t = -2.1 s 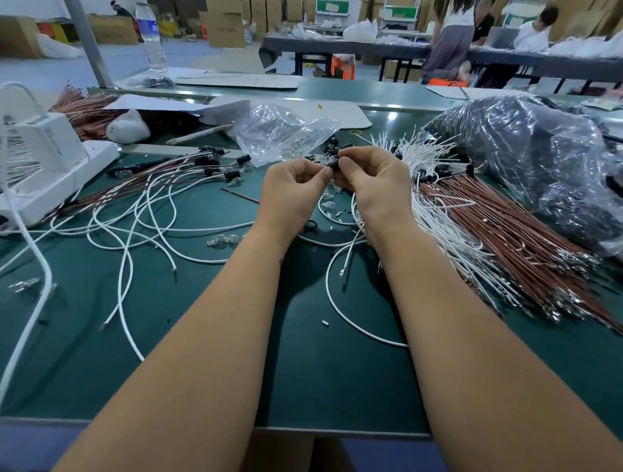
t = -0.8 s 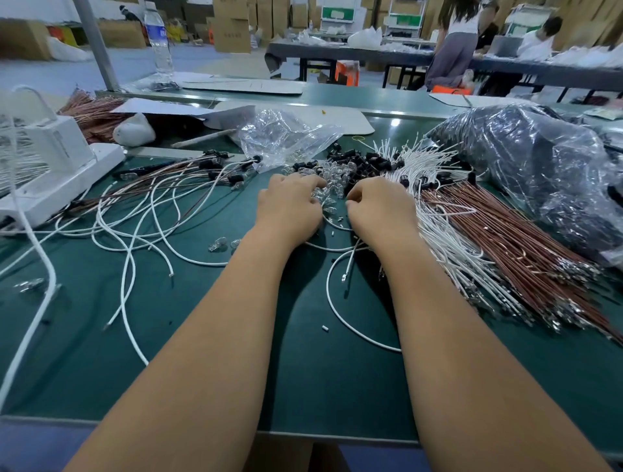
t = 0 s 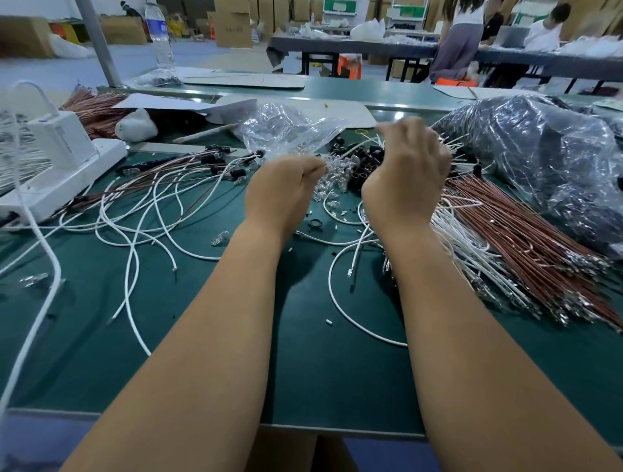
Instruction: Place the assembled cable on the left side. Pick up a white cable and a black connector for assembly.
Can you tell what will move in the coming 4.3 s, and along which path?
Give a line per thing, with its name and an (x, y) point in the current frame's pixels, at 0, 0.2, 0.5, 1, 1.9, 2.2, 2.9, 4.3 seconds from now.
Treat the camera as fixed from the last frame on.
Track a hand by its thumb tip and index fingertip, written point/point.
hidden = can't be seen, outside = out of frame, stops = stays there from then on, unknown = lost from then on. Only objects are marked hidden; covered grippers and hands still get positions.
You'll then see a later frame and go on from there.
white cable: hidden (331, 166) (335, 163) (315, 177) (356, 171) (345, 131) (331, 157) (311, 165)
black connector: hidden hidden hidden (359, 180) (356, 184) (337, 170) (313, 160) (327, 163)
left hand: (322, 163)/(324, 168) (334, 165)/(338, 167) (312, 162)/(321, 160) (311, 176)/(315, 183) (303, 182)/(321, 174) (328, 171)/(336, 158) (307, 168)/(310, 160) (323, 170)/(312, 143)
right hand: (397, 169)/(384, 126) (345, 165)/(332, 151) (368, 160)/(360, 157) (365, 175)/(354, 181) (364, 170)/(353, 173) (353, 160)/(343, 158) (336, 158)/(335, 159) (344, 164)/(334, 160)

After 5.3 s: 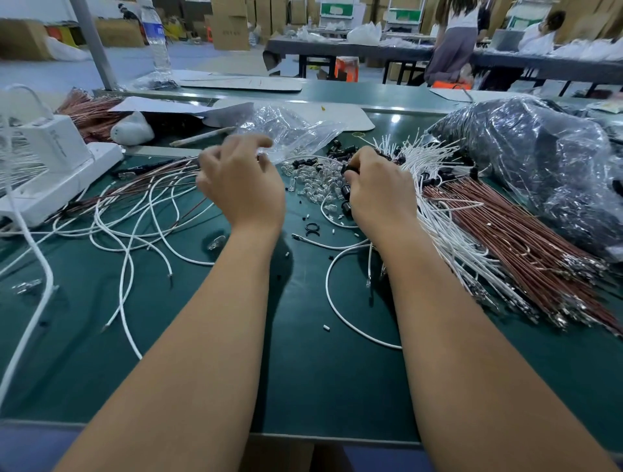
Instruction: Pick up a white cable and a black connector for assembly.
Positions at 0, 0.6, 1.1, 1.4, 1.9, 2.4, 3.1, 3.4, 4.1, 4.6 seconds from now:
white cable: (307, 159) (314, 170) (271, 186) (247, 210) (213, 216) (214, 216) (213, 225) (210, 225) (214, 220) (215, 227)
black connector: (348, 170) (375, 169) (337, 182) (333, 182) (311, 167) (316, 166) (330, 164) (333, 158) (340, 152) (330, 163)
left hand: (259, 151)/(266, 142) (258, 184)/(270, 165) (287, 187)/(304, 178) (300, 173)/(307, 176) (299, 165)/(304, 169) (304, 164)/(308, 167) (317, 164)/(320, 164) (321, 162)/(323, 167) (321, 164)/(336, 154) (327, 171)/(337, 167)
right hand: (350, 165)/(354, 165) (386, 174)/(381, 170) (347, 181)/(343, 181) (335, 178)/(334, 179) (339, 175)/(340, 166) (351, 159)/(347, 158) (341, 160)/(338, 159) (350, 155)/(341, 155) (344, 156)/(341, 152) (318, 178)/(332, 165)

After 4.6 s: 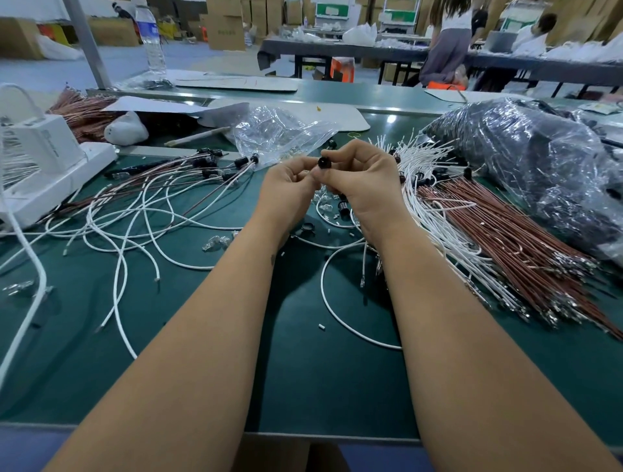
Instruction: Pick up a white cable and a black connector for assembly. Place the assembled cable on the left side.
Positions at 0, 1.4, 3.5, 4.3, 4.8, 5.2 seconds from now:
white cable: (209, 227) (211, 231) (228, 222) (215, 223) (216, 223) (191, 202)
black connector: (324, 163) (324, 167) (326, 181) (325, 179) (331, 174) (351, 167)
brown cable: hidden hidden (471, 170) (342, 175) (308, 175) (307, 166)
left hand: (322, 170)/(332, 167) (322, 169)/(326, 171) (315, 179)/(322, 178) (313, 177)/(318, 180) (317, 178)/(323, 170) (264, 175)/(263, 171)
right hand: (313, 177)/(327, 164) (328, 166)/(328, 165) (471, 137)/(466, 141) (344, 171)/(333, 171) (348, 169)/(334, 156) (355, 165)/(356, 165)

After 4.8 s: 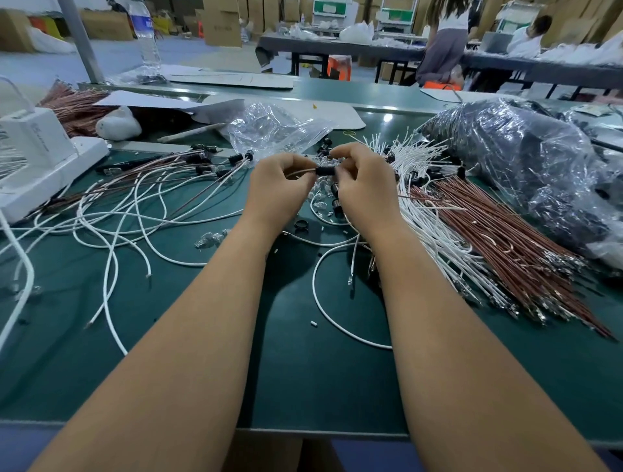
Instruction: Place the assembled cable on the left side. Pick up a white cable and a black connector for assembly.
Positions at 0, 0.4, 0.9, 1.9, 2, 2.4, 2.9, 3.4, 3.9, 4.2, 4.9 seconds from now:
white cable: (209, 220) (183, 198) (196, 214) (195, 223) (194, 224) (195, 227) (196, 228) (192, 229) (190, 229) (188, 230) (187, 234)
black connector: (325, 171) (345, 165) (325, 166) (313, 164) (315, 164) (321, 162) (324, 165) (324, 164) (321, 158) (319, 162) (310, 165)
brown cable: (302, 172) (301, 163) (295, 166) (218, 213) (217, 213) (219, 213) (220, 215) (221, 215) (214, 216) (212, 217) (212, 221)
left hand: (312, 175)/(318, 168) (258, 172)/(258, 168) (278, 170)/(286, 154) (302, 168)/(302, 166) (305, 168)/(305, 169) (311, 169)/(311, 176) (313, 173)/(314, 180) (314, 174)/(318, 181) (312, 168)/(316, 172) (314, 171)/(317, 174) (303, 171)/(305, 176)
right hand: (342, 167)/(329, 154) (349, 162)/(350, 163) (330, 168)/(331, 165) (344, 157)/(340, 157) (344, 156)/(341, 155) (342, 153)/(339, 157) (340, 158)/(337, 157) (338, 158)/(336, 157) (325, 166)/(320, 161) (320, 161)/(324, 167) (316, 205)/(309, 202)

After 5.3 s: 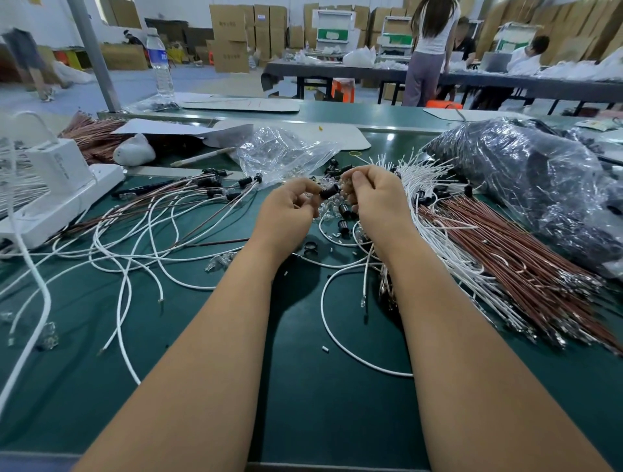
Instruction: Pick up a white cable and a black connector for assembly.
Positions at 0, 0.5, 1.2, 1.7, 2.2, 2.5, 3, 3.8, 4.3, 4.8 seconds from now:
white cable: (200, 257) (199, 258) (200, 257) (201, 256) (197, 254) (197, 254) (198, 254) (190, 259) (184, 249) (192, 256)
black connector: (329, 192) (330, 193) (332, 198) (332, 197) (329, 195) (329, 192) (329, 194) (310, 180) (297, 165) (319, 182)
brown cable: (224, 242) (224, 242) (223, 243) (221, 244) (218, 244) (218, 246) (217, 246) (211, 254) (212, 252) (222, 251)
small clear plastic insert: (343, 185) (341, 186) (342, 191) (344, 192) (341, 193) (341, 190) (340, 192) (355, 180) (332, 178) (337, 175)
left hand: (313, 199)/(326, 197) (318, 197)/(322, 201) (322, 198)/(325, 209) (323, 198)/(324, 200) (320, 194)/(321, 200) (319, 192)/(321, 194) (320, 195)/(323, 199) (297, 188)/(306, 186) (297, 172)/(300, 167) (303, 187)/(313, 186)
right hand: (357, 174)/(342, 179) (347, 174)/(343, 187) (340, 184)/(340, 187) (347, 185)/(339, 192) (341, 185)/(341, 194) (341, 183)/(340, 191) (339, 187)/(342, 194) (357, 179)/(356, 176) (330, 179)/(331, 185) (345, 179)/(340, 177)

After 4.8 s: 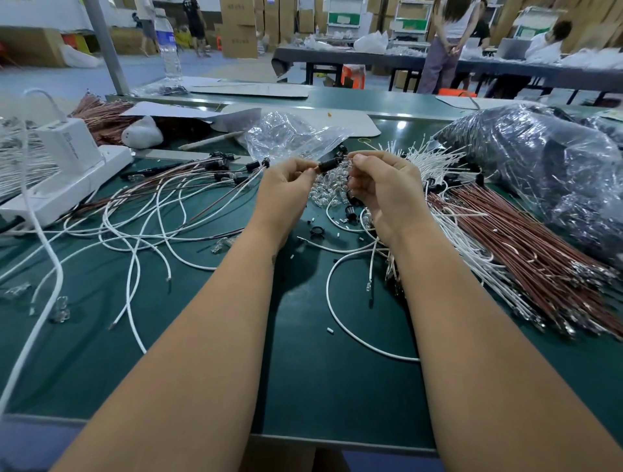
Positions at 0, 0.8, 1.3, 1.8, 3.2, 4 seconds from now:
white cable: (200, 237) (201, 236) (202, 236) (202, 231) (211, 228) (102, 189)
black connector: (328, 165) (337, 173) (336, 177) (330, 180) (338, 161) (197, 161)
brown cable: (229, 234) (223, 234) (221, 233) (216, 229) (233, 223) (150, 171)
small clear plastic insert: (347, 159) (351, 169) (347, 175) (340, 180) (345, 158) hidden
left hand: (312, 171)/(321, 170) (326, 174)/(329, 178) (327, 175)/(329, 180) (320, 175)/(322, 183) (325, 165)/(335, 168) (144, 189)/(150, 175)
right hand: (354, 162)/(349, 160) (354, 169)/(353, 166) (348, 175)/(346, 172) (339, 182)/(341, 180) (346, 158)/(354, 157) (344, 168)/(337, 161)

